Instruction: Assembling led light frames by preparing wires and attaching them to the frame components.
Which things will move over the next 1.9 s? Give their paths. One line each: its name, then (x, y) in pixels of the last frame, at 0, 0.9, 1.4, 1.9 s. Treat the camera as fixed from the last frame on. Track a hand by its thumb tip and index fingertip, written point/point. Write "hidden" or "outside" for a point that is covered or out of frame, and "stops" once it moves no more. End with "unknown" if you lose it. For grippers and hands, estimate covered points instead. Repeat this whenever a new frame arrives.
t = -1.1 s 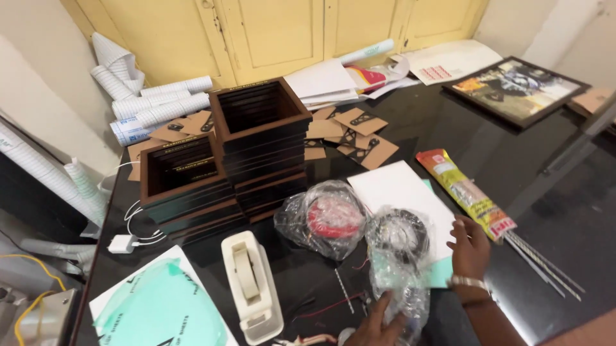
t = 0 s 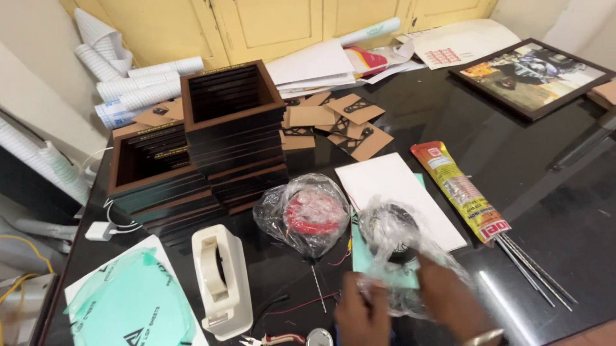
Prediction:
black wire coil: (393, 232) (409, 222) (443, 214) (509, 196)
clear plastic bag: (404, 259) (437, 242) (427, 250) (434, 261)
left hand: (378, 284)/(369, 284) (378, 267)/(379, 268) (361, 218)/(365, 212) (367, 229)/(348, 218)
right hand: (425, 317)/(423, 304) (418, 263)/(413, 250) unknown

